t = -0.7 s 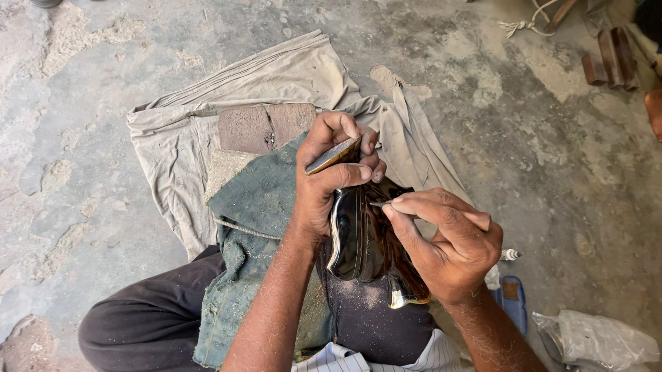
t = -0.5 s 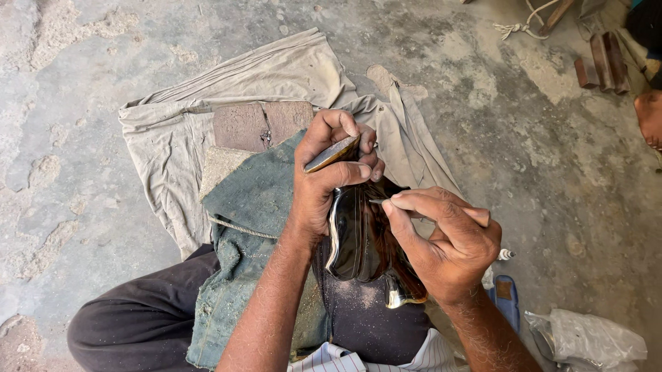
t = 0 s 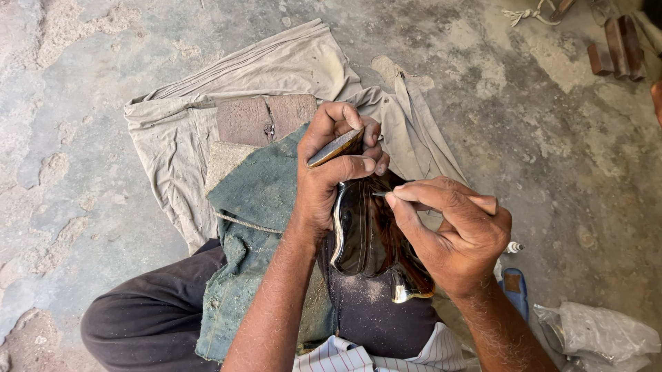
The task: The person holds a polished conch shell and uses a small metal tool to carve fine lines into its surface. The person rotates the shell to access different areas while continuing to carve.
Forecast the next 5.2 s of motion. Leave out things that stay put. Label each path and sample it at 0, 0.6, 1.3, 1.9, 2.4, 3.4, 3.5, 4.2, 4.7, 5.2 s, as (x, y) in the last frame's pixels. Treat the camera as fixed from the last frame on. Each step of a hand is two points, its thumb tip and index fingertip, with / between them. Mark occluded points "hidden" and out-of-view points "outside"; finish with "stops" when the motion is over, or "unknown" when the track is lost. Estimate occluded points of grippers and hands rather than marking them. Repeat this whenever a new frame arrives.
polished fluted metal vase (shell-like): (372, 219) (370, 218) (371, 215) (371, 216) (371, 215) (376, 212) (377, 210) (377, 230) (372, 233) (370, 232)
small metal carving tool: (387, 194) (390, 218) (392, 231) (391, 241) (391, 253) (393, 272) (393, 273) (375, 304) (412, 213) (409, 209)
left hand: (367, 168)/(357, 123) (366, 166)/(357, 121) (368, 165)/(357, 121) (367, 165)/(356, 122) (369, 163)/(359, 118) (377, 162)/(365, 121) (378, 161)/(367, 119) (420, 163)/(404, 122) (430, 181)/(422, 138) (430, 182)/(423, 139)
right hand: (396, 198)/(405, 187) (398, 224)/(410, 215) (398, 240)/(410, 229) (398, 245)/(407, 237) (398, 260)/(407, 253) (396, 279)/(405, 273) (395, 281)/(405, 273) (381, 301)/(391, 304) (419, 217)/(431, 207) (416, 214)/(425, 203)

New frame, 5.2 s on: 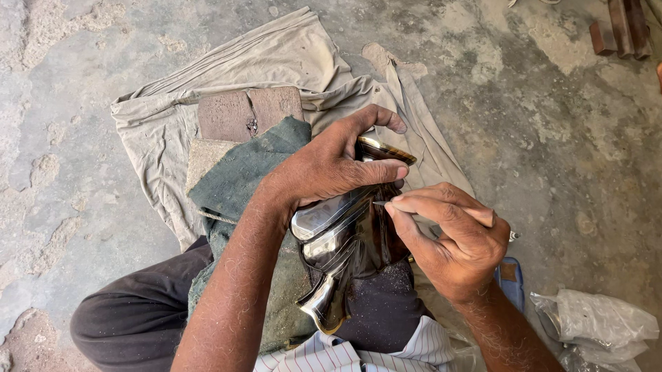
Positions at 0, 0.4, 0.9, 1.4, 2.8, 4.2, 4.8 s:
small metal carving tool: (386, 204) (387, 209) (391, 224) (388, 229) (387, 249) (390, 279) (402, 287)
right hand: (394, 208)/(401, 197) (394, 214)/(402, 206) (395, 231)/(408, 223) (392, 234)/(405, 226) (389, 259)/(400, 251) (387, 286)/(400, 279) (410, 292)/(420, 288)

